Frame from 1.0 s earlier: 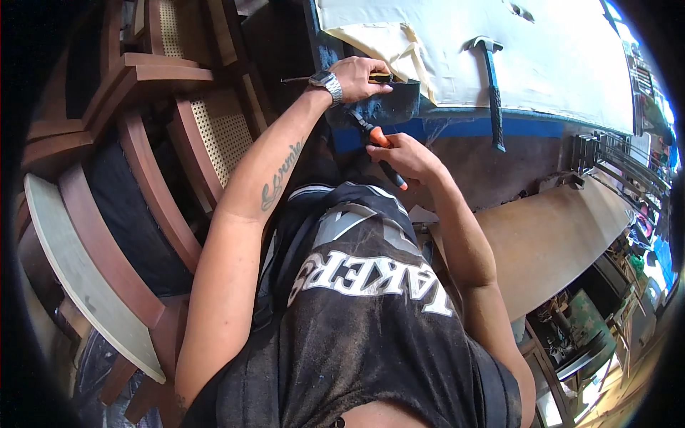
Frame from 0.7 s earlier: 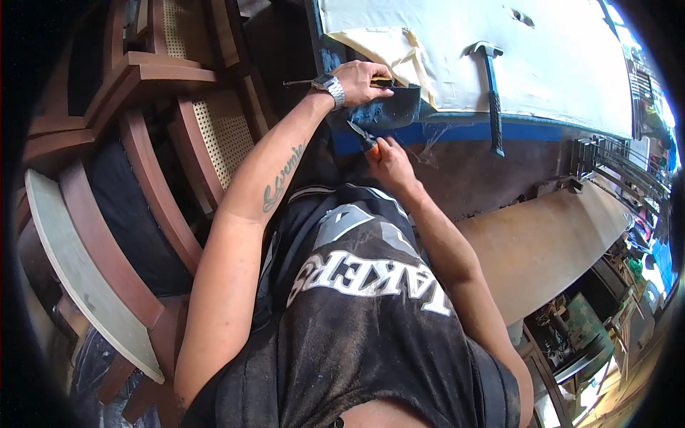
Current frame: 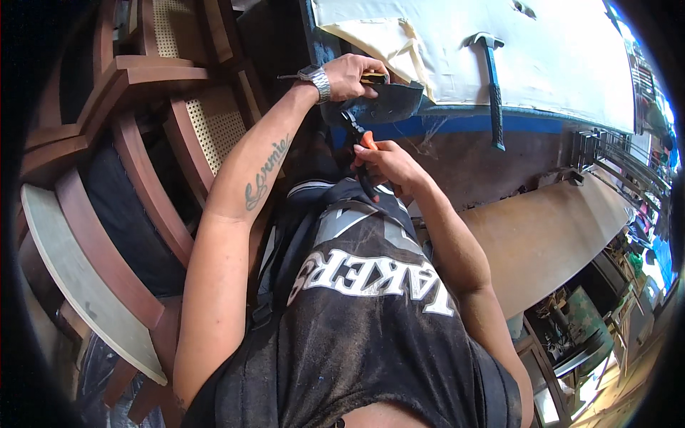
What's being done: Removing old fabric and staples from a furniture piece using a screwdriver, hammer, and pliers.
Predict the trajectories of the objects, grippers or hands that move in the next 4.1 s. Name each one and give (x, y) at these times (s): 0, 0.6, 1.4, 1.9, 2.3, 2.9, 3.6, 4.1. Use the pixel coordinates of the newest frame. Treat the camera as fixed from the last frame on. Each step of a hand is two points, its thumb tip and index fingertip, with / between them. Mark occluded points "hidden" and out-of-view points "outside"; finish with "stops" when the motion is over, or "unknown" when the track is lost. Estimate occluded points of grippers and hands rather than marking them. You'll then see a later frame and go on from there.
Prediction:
orange-handled pliers: (364, 141) (364, 141) (466, 72) stops
yellow and black screwdriver: (362, 77) hidden hidden (323, 95) (312, 105) (299, 119) (309, 161) (305, 148)
dark blue upholstery fabric: (390, 103) (399, 109) (378, 111) (343, 106) (350, 114) (349, 133) (381, 110) (381, 110)
left hand: (376, 98)/(385, 81) (371, 106)/(379, 87) (350, 119)/(346, 99) (340, 103)/(336, 95) (341, 103)/(336, 97) (318, 111)/(314, 107) (351, 156)/(339, 112) (357, 152)/(363, 117)
right hand: (355, 148)/(357, 163) (360, 148)/(366, 142) (454, 83)/(471, 83) (352, 120)/(368, 118) (369, 118)/(381, 123) (361, 124)/(358, 120) (485, 82)/(502, 78) (490, 85)/(502, 86)

